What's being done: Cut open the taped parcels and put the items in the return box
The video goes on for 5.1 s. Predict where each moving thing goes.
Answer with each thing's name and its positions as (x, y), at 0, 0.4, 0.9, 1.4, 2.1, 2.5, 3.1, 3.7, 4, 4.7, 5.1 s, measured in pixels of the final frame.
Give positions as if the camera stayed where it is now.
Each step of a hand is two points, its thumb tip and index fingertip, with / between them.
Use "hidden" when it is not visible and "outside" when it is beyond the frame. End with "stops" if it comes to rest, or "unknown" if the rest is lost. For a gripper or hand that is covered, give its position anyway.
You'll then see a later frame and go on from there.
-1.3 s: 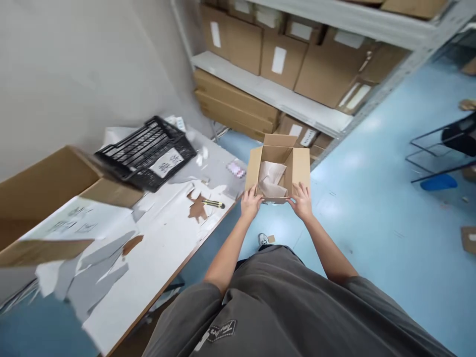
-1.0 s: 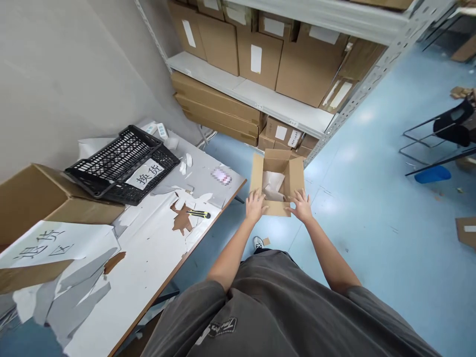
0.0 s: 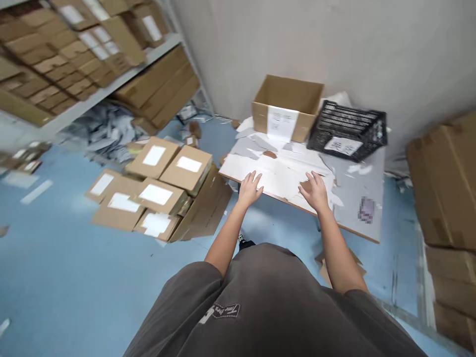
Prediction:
small taped parcel with white label: (158, 196) (158, 196) (158, 196) (157, 204) (154, 179) (226, 151) (275, 161) (274, 168) (271, 161) (275, 165) (275, 166)
left hand: (261, 188)/(261, 175) (182, 191)/(174, 179) (171, 211)/(153, 201) (172, 219)/(154, 210) (168, 203)/(154, 188) (224, 177)/(225, 159) (265, 176)/(272, 165) (266, 181)/(265, 167) (262, 177)/(267, 166) (264, 177)/(269, 168) (267, 169)/(270, 163)
right hand: (299, 187)/(304, 173) (209, 173)/(205, 158) (169, 192)/(160, 181) (180, 207)/(165, 200) (178, 193)/(161, 182) (237, 171)/(231, 158) (275, 178)/(276, 168) (270, 185)/(276, 171) (268, 178)/(277, 167) (272, 180)/(275, 170) (279, 169)/(280, 164)

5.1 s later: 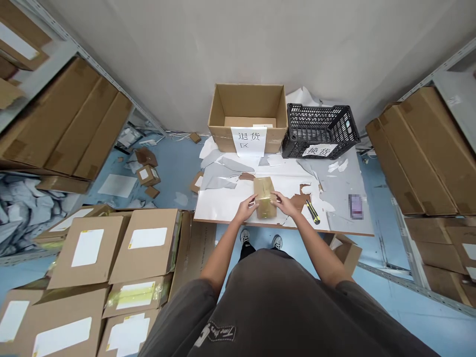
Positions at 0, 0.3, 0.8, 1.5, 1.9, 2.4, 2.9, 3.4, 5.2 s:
left hand: (257, 204)/(257, 194) (255, 188)/(254, 182) (261, 210)/(260, 196) (254, 185)/(247, 178) (258, 215)/(257, 200) (253, 177)/(254, 178) (253, 204)/(253, 189) (252, 183)/(249, 179) (253, 200)/(241, 182)
right hand: (271, 201)/(269, 192) (267, 184)/(265, 181) (273, 207)/(271, 195) (266, 182)/(267, 176) (266, 213)/(264, 202) (265, 175)/(263, 177) (267, 203)/(265, 190) (263, 180)/(262, 177) unknown

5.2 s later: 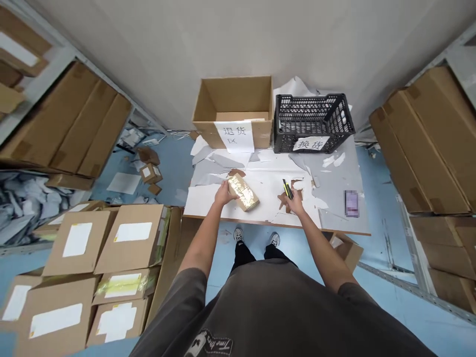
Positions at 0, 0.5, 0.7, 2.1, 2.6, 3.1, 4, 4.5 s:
small taped parcel with white label: (242, 191) (242, 193) (241, 193) (241, 192) (244, 192) (239, 194) (232, 197) (232, 197)
yellow and black utility knife: hidden (235, 182) (231, 184) (243, 200) (254, 207) (257, 190) (251, 185) (255, 203)
left hand: (239, 197)/(227, 179) (242, 198)/(232, 179) (242, 198)/(232, 180) (242, 197)/(231, 179) (241, 198)/(230, 179) (239, 201)/(222, 187) (242, 205)/(247, 196) (240, 206)/(246, 196)

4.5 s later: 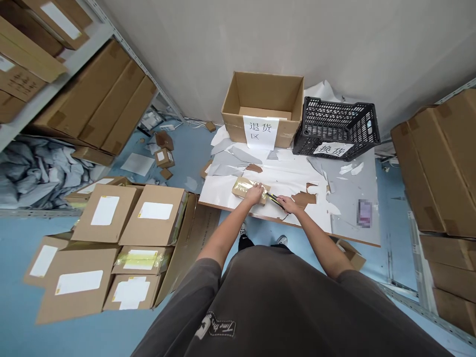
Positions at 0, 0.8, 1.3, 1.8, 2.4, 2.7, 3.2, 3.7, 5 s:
yellow and black utility knife: (274, 199) (279, 202) (278, 200) (280, 201) (280, 201) (272, 190) (269, 180) (271, 176) (275, 200)
left hand: (256, 200)/(263, 192) (256, 197)/(261, 184) (258, 195)/(260, 185) (257, 195)/(260, 185) (258, 193)/(260, 185) (244, 194)/(245, 183) (251, 197)/(247, 187) (254, 194)/(257, 190) (255, 198)/(258, 186)
right hand: (275, 199)/(277, 204) (282, 200)/(281, 205) (278, 204)/(277, 199) (280, 204)/(278, 200) (275, 202)/(278, 199) (263, 193)/(271, 190) (259, 187)/(268, 182) (263, 185)/(271, 178) (270, 200)/(277, 203)

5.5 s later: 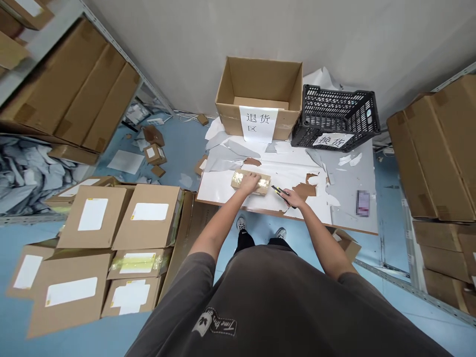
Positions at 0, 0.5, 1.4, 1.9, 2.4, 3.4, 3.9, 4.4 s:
left hand: (258, 188)/(261, 178) (258, 184)/(259, 174) (258, 184)/(259, 175) (258, 182)/(258, 176) (259, 183)/(259, 175) (257, 193)/(248, 180) (251, 188)/(248, 182) (251, 189)/(249, 187)
right hand: (278, 194)/(282, 198) (278, 193)/(277, 189) (277, 193)/(276, 189) (277, 191)/(276, 186) (279, 193)/(282, 189) (269, 185)/(268, 184) (270, 184)/(263, 179) unknown

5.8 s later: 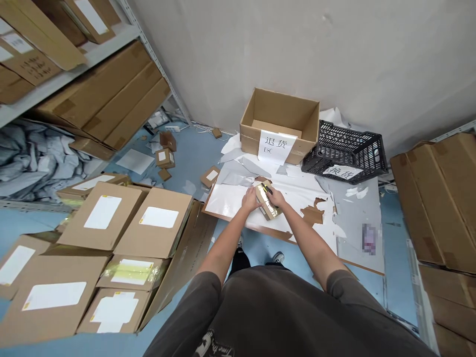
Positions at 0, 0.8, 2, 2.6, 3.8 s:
yellow and black utility knife: (268, 187) hidden (293, 208) (285, 195) (284, 216)
left hand: (264, 205)/(257, 186) (265, 207)/(259, 187) (265, 207)/(259, 187) (270, 213)/(272, 199) (268, 216)/(274, 200)

